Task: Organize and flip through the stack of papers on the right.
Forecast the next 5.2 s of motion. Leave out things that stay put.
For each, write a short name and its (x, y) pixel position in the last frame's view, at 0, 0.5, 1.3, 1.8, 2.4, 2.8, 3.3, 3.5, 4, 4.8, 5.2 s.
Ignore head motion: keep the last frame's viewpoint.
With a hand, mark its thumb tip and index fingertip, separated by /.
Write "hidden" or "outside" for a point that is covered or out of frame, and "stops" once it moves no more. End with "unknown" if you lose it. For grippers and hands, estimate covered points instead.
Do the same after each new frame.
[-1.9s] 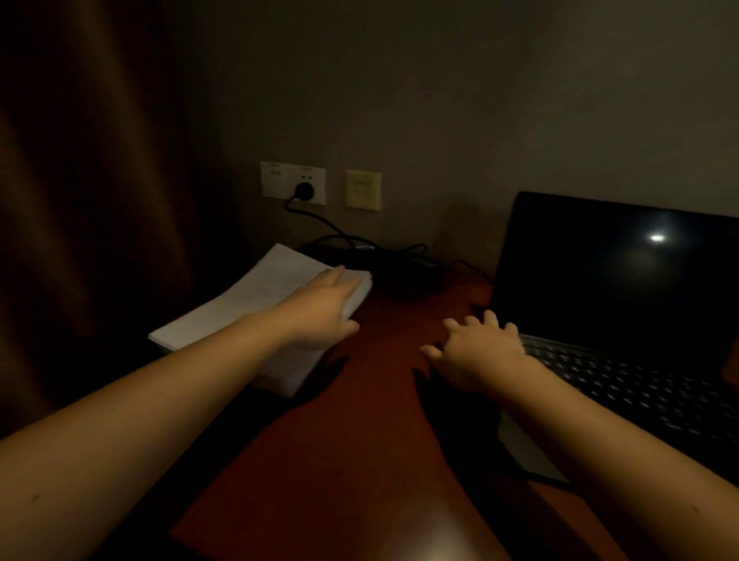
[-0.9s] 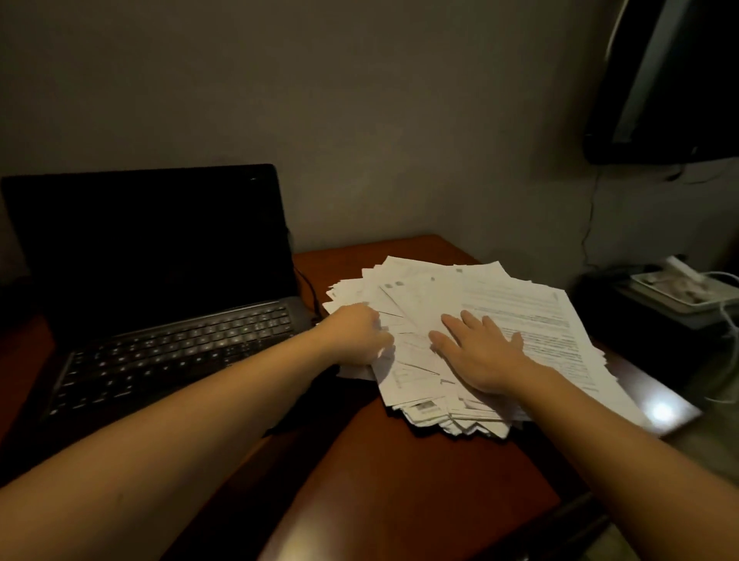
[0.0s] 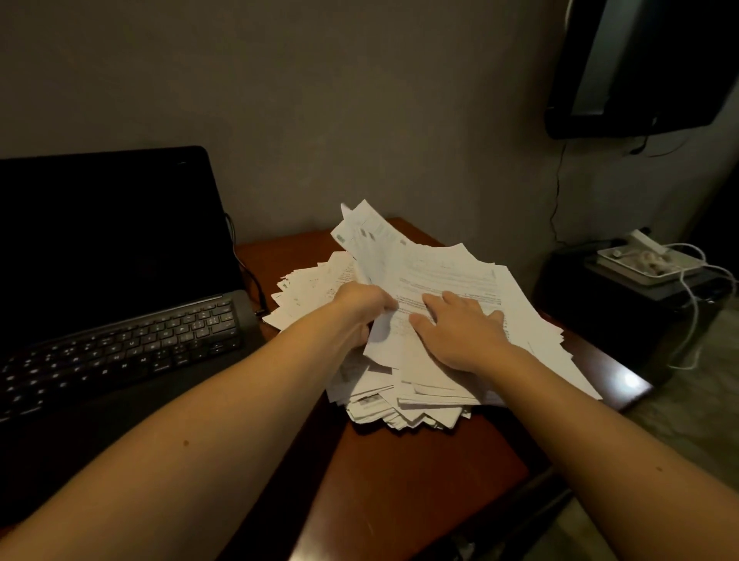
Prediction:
printed document set: (439, 318) (388, 341) outside outside outside outside outside outside outside outside outside
left hand: (399, 310)/(391, 301) (331, 308)/(328, 297) outside outside outside outside outside outside outside outside outside
right hand: (410, 309)/(422, 292) (404, 301)/(428, 279) (44, 433)/(79, 391) (31, 457)/(53, 392) (1, 468)/(4, 400) (9, 412)/(72, 309) outside/(10, 324) outside (20, 463)/(49, 421) outside outside/(13, 385)

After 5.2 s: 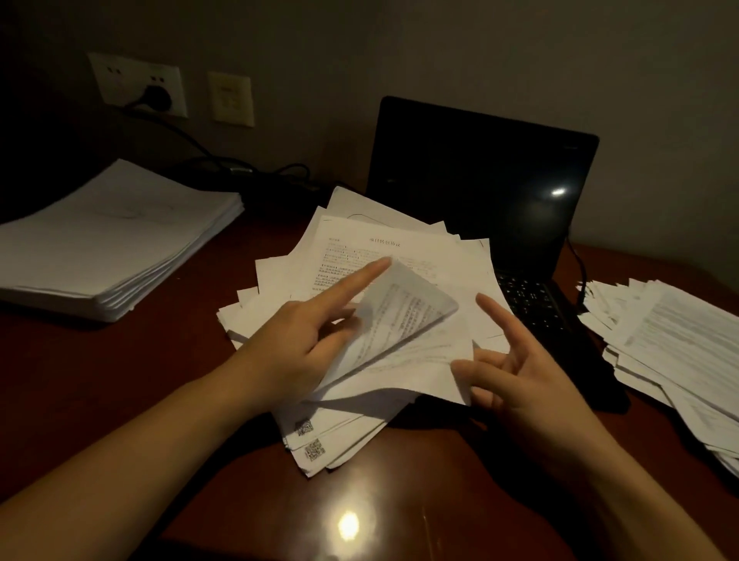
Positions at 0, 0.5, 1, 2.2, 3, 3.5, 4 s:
printed document set: (375, 307) (382, 306) (380, 301) (362, 294) (355, 288) (348, 283) (341, 264)
left hand: (358, 316)/(392, 261) (361, 323)/(392, 275) (349, 314)/(360, 237) (339, 306)/(338, 220) (341, 322)/(359, 297) (340, 316)/(348, 247) (365, 360)/(326, 224)
right hand: (448, 367)/(473, 286) (446, 359)/(472, 290) (474, 347)/(478, 317) (455, 351)/(466, 325) (404, 309)/(457, 264) (410, 267)/(439, 266) (381, 267)/(371, 272)

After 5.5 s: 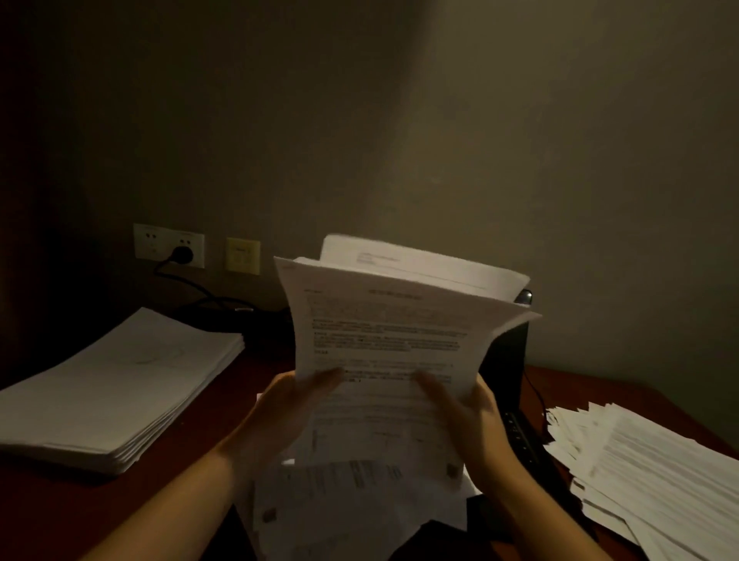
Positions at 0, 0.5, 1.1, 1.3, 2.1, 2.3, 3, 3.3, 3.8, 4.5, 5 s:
printed document set: (387, 364) (387, 362) (372, 358) (336, 355) (158, 380) (156, 390) (124, 367) stops
printed document set: (358, 503) (358, 503) (358, 503) (358, 503) (358, 503) (358, 503) (350, 447) (375, 450) (362, 458) (363, 449) (361, 441)
loose printed sheets: hidden hidden hidden hidden hidden hidden hidden hidden (297, 419) (282, 438) (282, 438)
left hand: (344, 370)/(353, 365) (350, 398)/(350, 387) (326, 402)/(318, 369) (275, 384)/(253, 327) (62, 380)/(75, 331) (61, 383)/(76, 340) (176, 391)/(193, 364) (302, 453)/(316, 414) (357, 528)/(368, 462) (412, 539)/(409, 460) (393, 487)/(408, 438)
right hand: (424, 377)/(426, 359) (417, 406)/(424, 381) (403, 393)/(407, 369) (362, 377)/(372, 353) (189, 387)/(202, 352) (175, 392)/(191, 374) (224, 414)/(242, 400) (323, 461)/(349, 450) (409, 471)/(410, 452) (434, 508)/(434, 439) (427, 499)/(437, 429)

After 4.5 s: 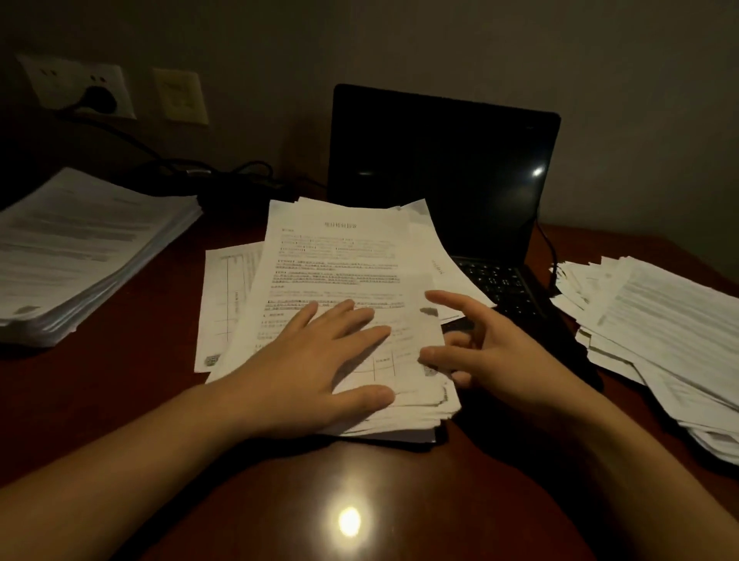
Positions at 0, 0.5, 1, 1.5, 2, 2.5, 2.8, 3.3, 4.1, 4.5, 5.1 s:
left hand: (395, 391)/(395, 315) (372, 341)/(392, 290) (379, 386)/(393, 326) (354, 335)/(389, 315) (344, 316)/(372, 257) (372, 391)/(389, 331) (349, 327)/(372, 262) (358, 354)/(376, 319) (364, 389)/(383, 331) (348, 345)/(382, 324) (368, 335)/(361, 230)
right hand: (422, 360)/(424, 292) (414, 352)/(428, 282) (407, 355)/(429, 273) (412, 363)/(427, 278) (417, 362)/(426, 282) (400, 355)/(431, 271) (412, 371)/(430, 277) (408, 358)/(429, 273) (408, 348)/(432, 274) (417, 352)/(434, 275) (459, 281)/(415, 320)

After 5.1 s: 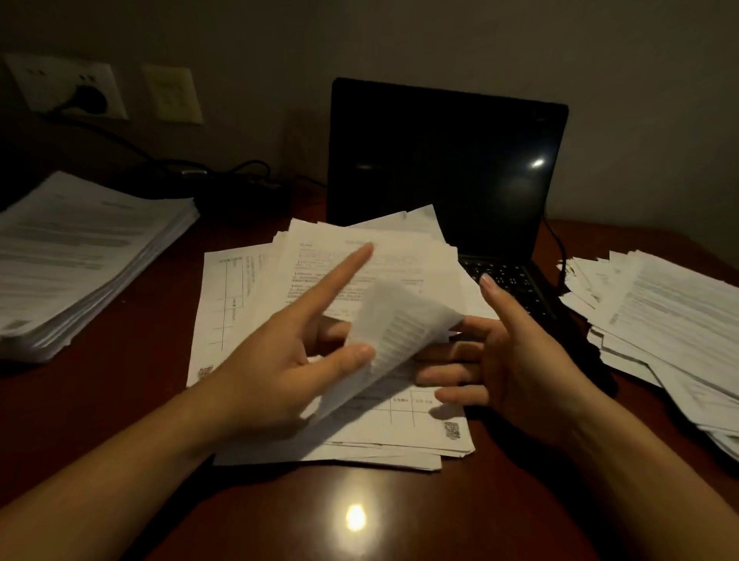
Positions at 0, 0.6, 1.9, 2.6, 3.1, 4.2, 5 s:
printed document set: (358, 307) (368, 293) (374, 193) (275, 195) (141, 249) (109, 267) (61, 247)
printed document set: hidden hidden (355, 381) (355, 381) (355, 381) (355, 381) (333, 345)
left hand: (376, 348)/(367, 237) (320, 284)/(298, 221) (292, 247)/(288, 225) (159, 209)/(131, 131) outside outside (276, 340)/(299, 297)
right hand: (470, 286)/(423, 326) (454, 329)/(453, 280) (423, 244)/(421, 215) (325, 208)/(332, 166) (158, 254)/(172, 211) (66, 261)/(114, 264) (331, 304)/(338, 297)

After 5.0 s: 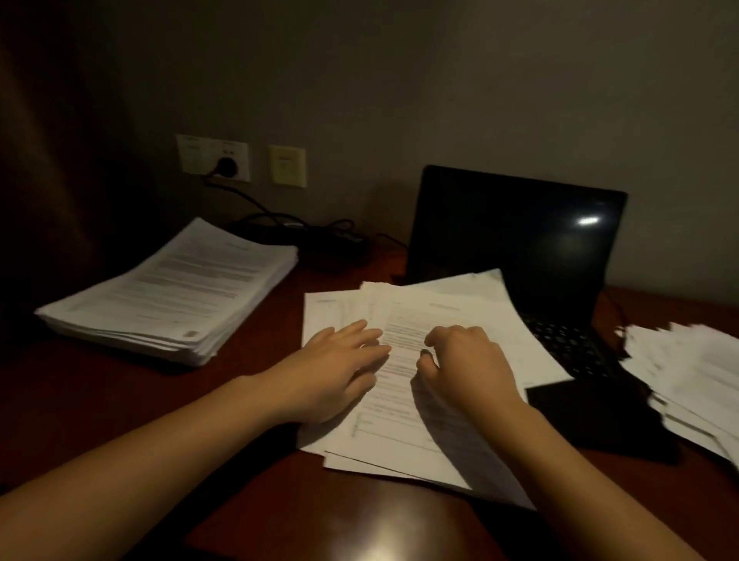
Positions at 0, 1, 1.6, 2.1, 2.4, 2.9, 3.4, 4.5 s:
printed document set: (427, 382) (447, 366) (447, 360) (446, 360) (444, 356) (439, 353) (442, 353) (490, 375)
left hand: (380, 372)/(396, 339) (482, 457)/(482, 382) (445, 378)/(485, 338) (454, 386)/(473, 338) (472, 432)/(478, 388) (459, 403)/(479, 377) (469, 413)/(483, 371) (416, 341)/(416, 306)
right hand: (423, 348)/(426, 342) (502, 417)/(507, 347) (510, 420)/(515, 341) (506, 420)/(516, 337) (495, 410)/(513, 331) (497, 408)/(511, 333) (507, 394)/(524, 331) (538, 387)/(530, 353)

